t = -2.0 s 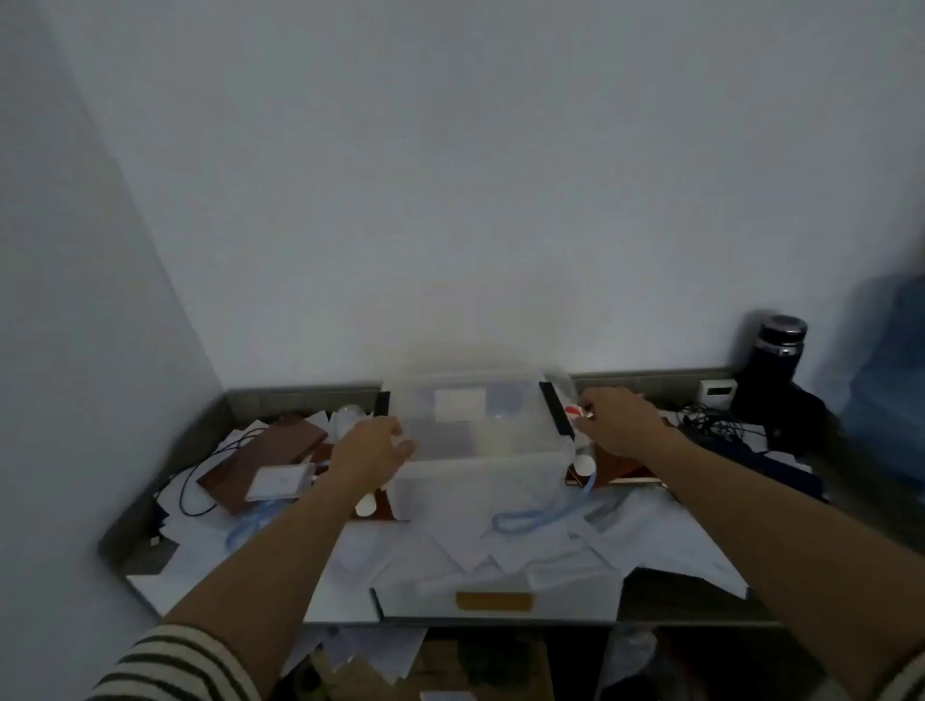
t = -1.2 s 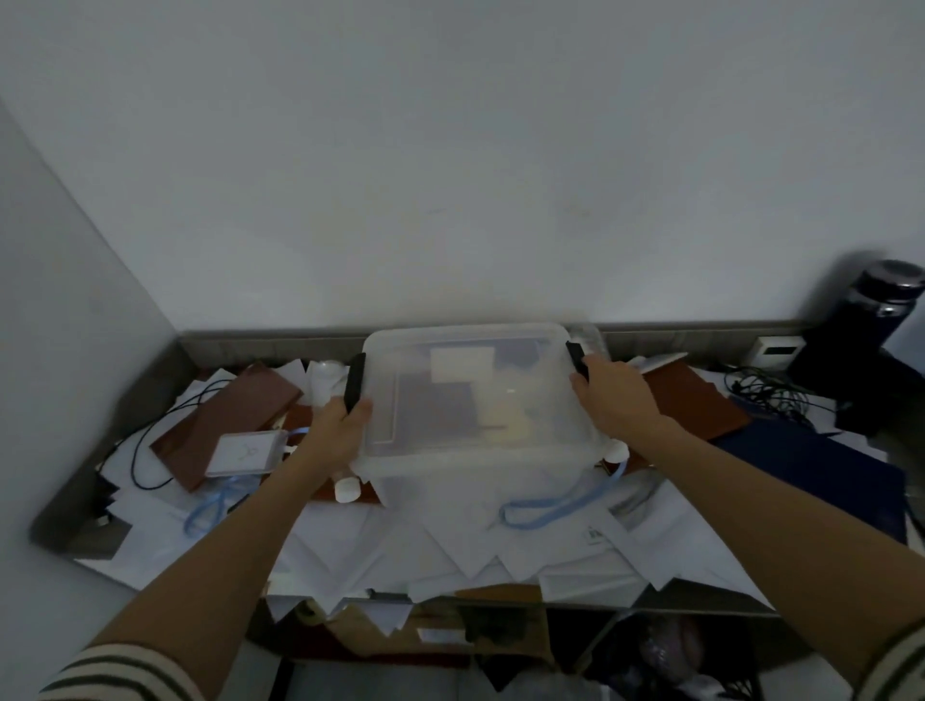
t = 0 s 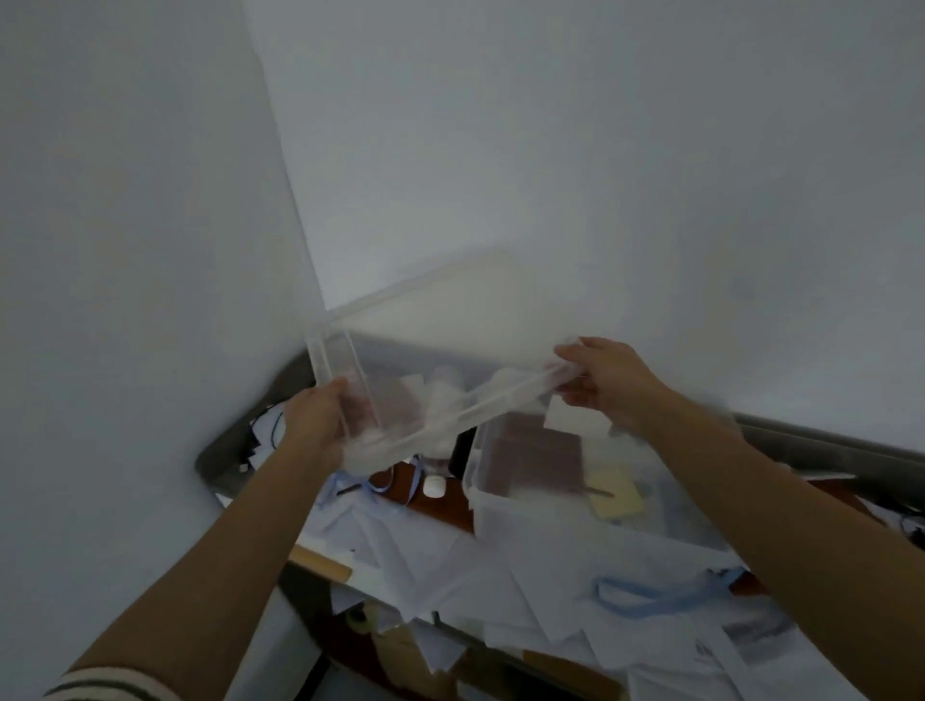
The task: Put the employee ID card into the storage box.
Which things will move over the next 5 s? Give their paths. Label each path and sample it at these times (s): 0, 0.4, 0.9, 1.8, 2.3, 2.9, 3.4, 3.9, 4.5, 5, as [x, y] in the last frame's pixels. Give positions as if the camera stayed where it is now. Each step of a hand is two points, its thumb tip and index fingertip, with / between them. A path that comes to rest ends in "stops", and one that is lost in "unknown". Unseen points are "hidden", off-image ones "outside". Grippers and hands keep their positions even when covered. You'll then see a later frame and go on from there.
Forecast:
clear plastic box lid: [445, 358] [341, 400] [323, 406] [327, 429] [352, 408] stops
ID card with light blue lanyard: [363, 445] [363, 445] [363, 445] [394, 362] [413, 205] [650, 248] [651, 421] [643, 487] [628, 528] [634, 532]
left hand: [344, 380]/[353, 390] [269, 438]/[252, 435] [317, 483]/[311, 436] [297, 448]/[293, 437] [369, 331]/[377, 330] [482, 245]/[465, 267] [553, 378]/[564, 385] [532, 466]/[530, 462] [516, 501]/[509, 495] [653, 480]/[643, 476]
right hand: [553, 352]/[555, 353] [424, 348]/[428, 349] [395, 384]/[388, 377] [402, 353]/[406, 361] [426, 220]/[431, 217] [671, 262]/[689, 252] [656, 428]/[647, 396] [648, 476]/[630, 456] [643, 511]/[635, 493] [818, 472]/[818, 480]

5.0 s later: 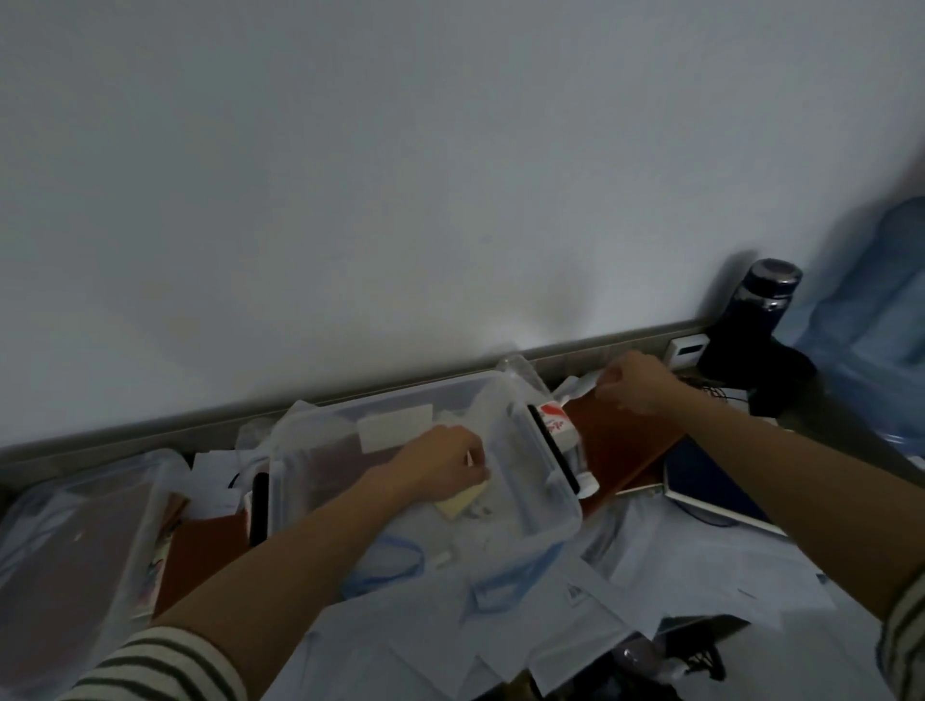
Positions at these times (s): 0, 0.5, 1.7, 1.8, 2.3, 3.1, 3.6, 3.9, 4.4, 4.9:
ID card marked 3 with light blue lanyard: [590, 382] [587, 383] [549, 232] [576, 234] [715, 232] [644, 275] [639, 267] [542, 310] [450, 502] [464, 538]
clear plastic bottle with red and white label: [555, 425] [555, 425] [555, 425] [555, 425] [555, 425] [527, 381] [534, 409] stops
left hand: [489, 468]/[479, 465] [543, 475]/[529, 468] [548, 363]/[544, 355] [567, 369]/[566, 366] [572, 330]/[582, 352] [526, 213]/[540, 226] [432, 170]/[436, 203] [270, 255]/[291, 286] [332, 494]/[325, 511] [336, 547]/[336, 536]
right hand: [603, 387]/[605, 393] [594, 376]/[607, 362] [575, 226]/[574, 220] [603, 230]/[602, 227] [727, 240]/[726, 239] [649, 288]/[648, 292] [633, 281]/[632, 281] [543, 315]/[526, 284] [452, 471]/[436, 464] [480, 529]/[458, 499]

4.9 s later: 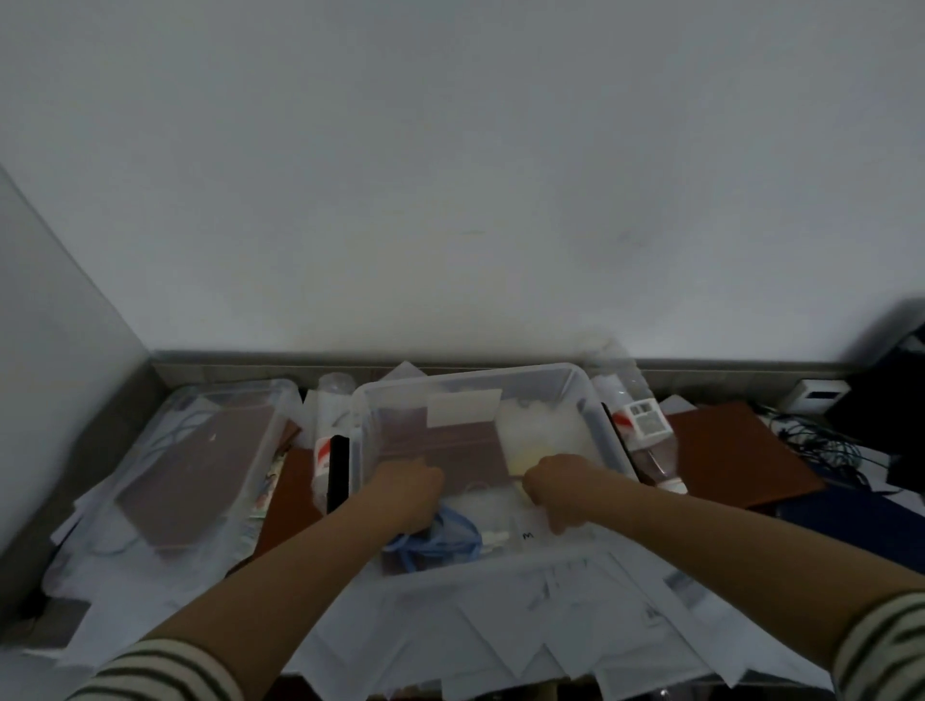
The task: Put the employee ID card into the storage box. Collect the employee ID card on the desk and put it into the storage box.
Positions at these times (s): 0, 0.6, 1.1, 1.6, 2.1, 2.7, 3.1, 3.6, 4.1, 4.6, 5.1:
left hand: [425, 502]/[423, 492] [542, 427]/[535, 418] outside outside unknown
right hand: [560, 523]/[540, 489] [658, 427]/[655, 413] outside unknown

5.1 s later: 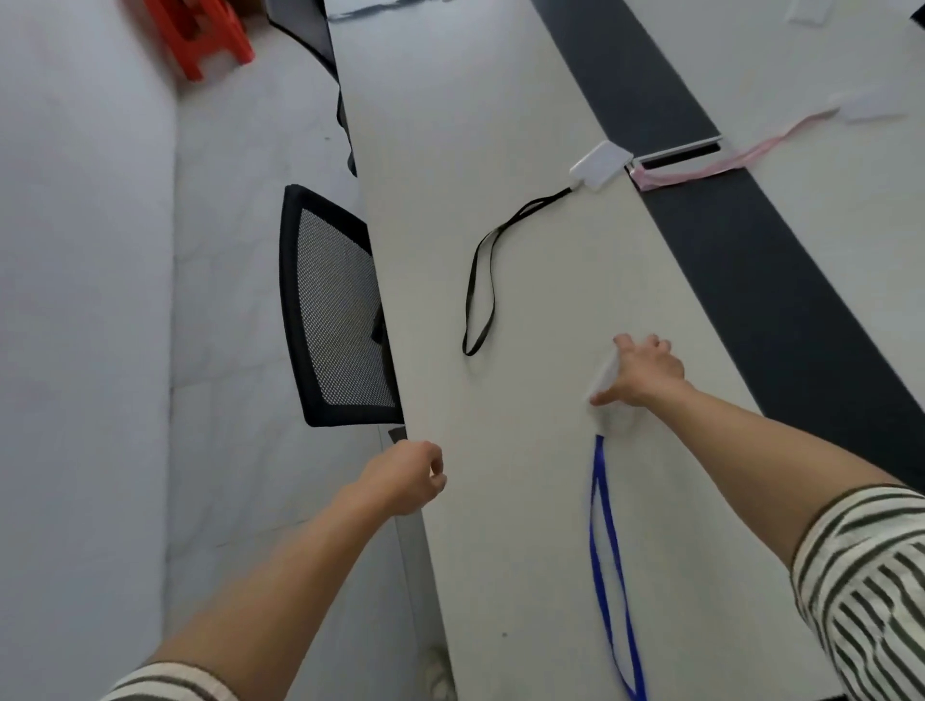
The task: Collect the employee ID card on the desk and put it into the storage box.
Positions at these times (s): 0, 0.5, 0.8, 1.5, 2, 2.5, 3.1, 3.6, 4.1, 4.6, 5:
ID card with dark blue lanyard: [608, 382] [479, 406] [271, 413] [94, 298] [147, 205] [231, 123] [365, 145] [378, 165] [300, 120] [153, 35] outside
ID card with black lanyard: [600, 165] [600, 165] [600, 165] [600, 165] [600, 165] [600, 165] [600, 165] [564, 153] [431, 24] outside outside
left hand: [443, 472]/[437, 476] [375, 496]/[372, 501] [214, 531]/[221, 530] [17, 277]/[30, 280] [112, 152]/[99, 155] [221, 66]/[226, 73] [384, 87]/[396, 106] [399, 120]/[404, 132] [309, 64]/[316, 77] outside outside
right hand: [591, 399]/[623, 344] [477, 364]/[483, 382] [258, 369]/[262, 379] [120, 288]/[130, 293] [203, 193]/[216, 202] [390, 151]/[393, 158] [559, 151]/[574, 165] [554, 142]/[576, 153] [420, 3]/outside outside outside

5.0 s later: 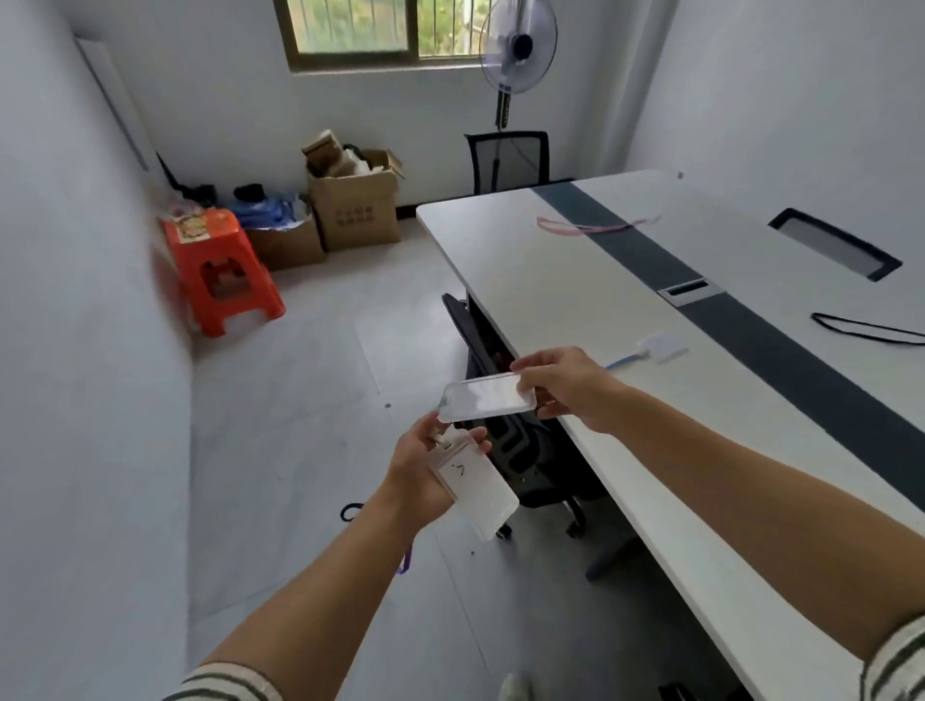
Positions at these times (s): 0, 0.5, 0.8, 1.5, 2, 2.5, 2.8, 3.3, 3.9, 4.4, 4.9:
ID card with dark blue lanyard: [474, 486] [448, 352] [445, 312] [532, 293] [559, 309] [503, 288] [424, 281] [342, 229] [332, 177] [369, 145] [434, 152]
ID card with black lanyard: [487, 397] [449, 350] [448, 311] [532, 300] [556, 317] [501, 296] [427, 288] [345, 236] [334, 184] [373, 154] [438, 162]
ID card with light blue lanyard: [663, 347] [663, 347] [663, 347] [663, 347] [649, 342] [560, 269] [469, 227] [353, 196] [334, 174] [372, 144] [438, 157]
left hand: [447, 417]/[469, 418] [409, 307]/[428, 315] [423, 267]/[428, 278] [533, 260]/[536, 263] [557, 281]/[563, 285] [500, 254]/[510, 259] [417, 243]/[432, 252] [320, 191]/[331, 192] [311, 146]/[325, 152] [369, 120]/[371, 125] [445, 132]/[446, 137]
right hand: [519, 388]/[512, 375] [477, 346]/[480, 351] [469, 306]/[470, 311] [642, 331]/[650, 340] [642, 337]/[672, 330] [574, 253]/[576, 257] [481, 208]/[483, 219] [368, 183]/[371, 187] [351, 172]/[352, 185] [380, 139]/[379, 151] [487, 179]/[490, 187]

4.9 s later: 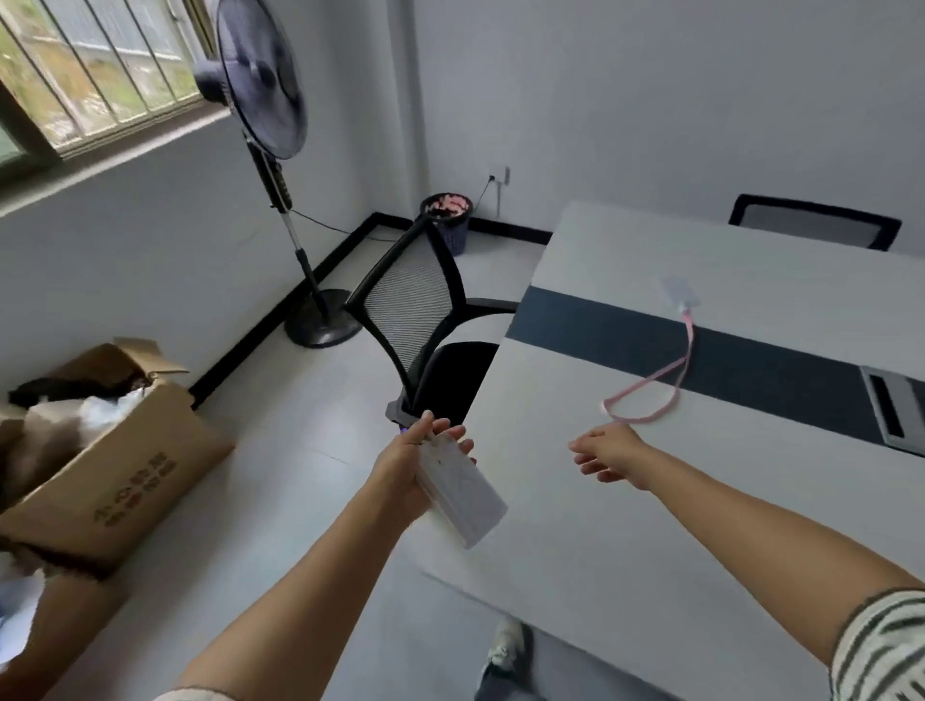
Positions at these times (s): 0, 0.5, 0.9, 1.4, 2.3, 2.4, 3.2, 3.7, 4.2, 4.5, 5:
ID card with dark blue lanyard: [460, 493] [488, 399] [497, 379] [509, 381] [501, 386] [485, 386] [182, 355] [188, 264] [247, 179] [291, 141] [393, 123]
ID card with black lanyard: [461, 490] [490, 397] [498, 378] [510, 381] [502, 386] [487, 385] [183, 352] [189, 263] [249, 178] [292, 140] [395, 122]
ID card with light blue lanyard: [462, 487] [493, 390] [501, 371] [514, 372] [505, 377] [489, 377] [179, 346] [187, 258] [247, 173] [290, 134] [393, 117]
ID card with pink lanyard: [679, 292] [679, 292] [649, 314] [651, 331] [545, 314] [513, 306] [175, 331] [185, 251] [246, 167] [290, 132] [393, 113]
left hand: [437, 417]/[451, 430] [484, 346]/[491, 357] [502, 335]/[507, 344] [513, 342]/[519, 351] [501, 344]/[506, 352] [481, 338]/[491, 349] [148, 309]/[165, 312] [166, 222]/[176, 230] [236, 140]/[246, 152] [292, 112]/[295, 122] [403, 102]/[400, 104]
right hand: [572, 445]/[577, 450] [612, 425]/[614, 423] [556, 488]/[557, 485] [637, 352]/[651, 354] [564, 317]/[568, 320] [532, 307]/[530, 300] [199, 332]/[222, 329] [211, 261]/[210, 274] [265, 178]/[261, 188] [307, 146]/[300, 152] [401, 124]/[396, 133]

